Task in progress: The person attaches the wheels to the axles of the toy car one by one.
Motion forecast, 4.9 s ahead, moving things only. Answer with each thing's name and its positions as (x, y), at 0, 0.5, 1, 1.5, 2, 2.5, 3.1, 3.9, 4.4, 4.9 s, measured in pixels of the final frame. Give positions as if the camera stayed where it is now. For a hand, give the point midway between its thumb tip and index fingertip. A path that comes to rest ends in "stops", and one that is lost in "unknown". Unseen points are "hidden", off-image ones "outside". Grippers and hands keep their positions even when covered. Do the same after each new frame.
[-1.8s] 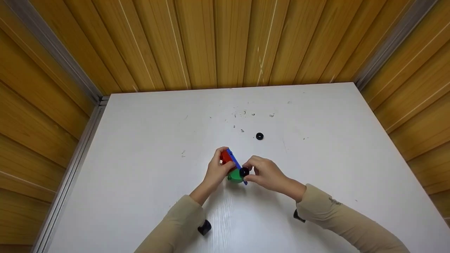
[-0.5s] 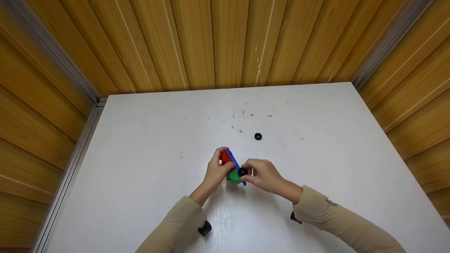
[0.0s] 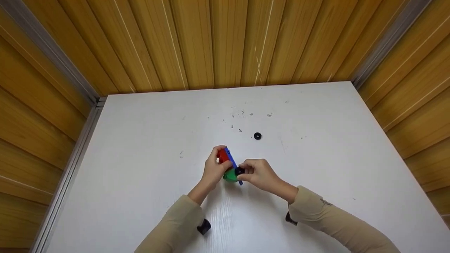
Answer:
right hand: (240, 175) (242, 177) (243, 176) (244, 174) (250, 158) (258, 142) (262, 137) (259, 140) (259, 140) (256, 144)

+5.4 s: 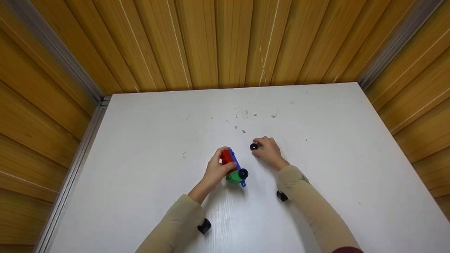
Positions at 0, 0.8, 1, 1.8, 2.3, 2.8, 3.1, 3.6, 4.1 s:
black toy wheel: (254, 147) (254, 147) (255, 147) (260, 151) (263, 148) (258, 148) (253, 150) (249, 153) (246, 155)
right hand: (257, 148) (257, 150) (257, 151) (262, 154) (264, 151) (260, 151) (255, 153) (250, 156) (248, 158)

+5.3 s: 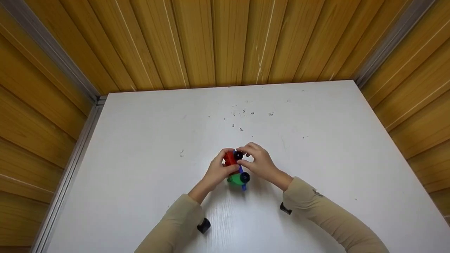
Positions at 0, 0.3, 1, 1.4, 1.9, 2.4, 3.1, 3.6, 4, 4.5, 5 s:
red, green and blue toy car: (234, 170) (234, 172) (234, 172) (234, 171) (232, 171) (232, 172) (234, 174) (235, 174) (232, 169) (228, 162) (230, 162)
black toy wheel: (245, 177) (245, 179) (244, 180) (244, 180) (242, 179) (241, 180) (244, 182) (245, 180) (242, 175) (240, 163) (242, 160)
black toy wheel: (238, 155) (239, 157) (239, 158) (238, 157) (237, 157) (235, 158) (238, 159) (238, 159) (233, 156) (225, 149) (226, 149)
left hand: (241, 160) (241, 162) (242, 162) (241, 162) (240, 162) (239, 163) (241, 165) (242, 164) (237, 160) (230, 154) (231, 153)
right hand: (241, 159) (241, 160) (240, 161) (240, 161) (239, 161) (238, 162) (239, 164) (240, 163) (245, 158) (243, 169) (238, 173)

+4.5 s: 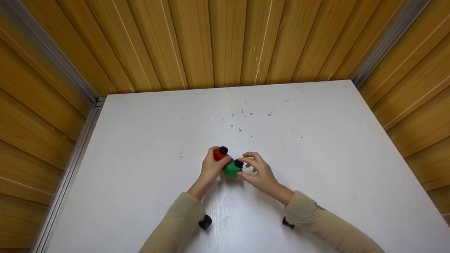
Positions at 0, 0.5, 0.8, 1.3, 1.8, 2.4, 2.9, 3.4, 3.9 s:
red, green and blue toy car: (227, 162) (229, 162) (230, 163) (234, 159) (237, 158) (236, 159) (237, 149) (240, 144) (240, 144)
black toy wheel: (238, 163) (240, 160) (242, 161) (247, 157) (246, 155) (245, 153) (246, 143) (248, 138) hidden
black toy wheel: (224, 150) (225, 149) (226, 150) (229, 147) (228, 149) (226, 151) (227, 143) (230, 139) (231, 139)
left hand: (229, 154) (230, 153) (231, 154) (231, 150) (231, 156) (230, 160) (232, 151) (234, 146) (235, 146)
right hand: (242, 169) (237, 173) (237, 172) (243, 168) (248, 163) (249, 161) (252, 150) (255, 145) (255, 144)

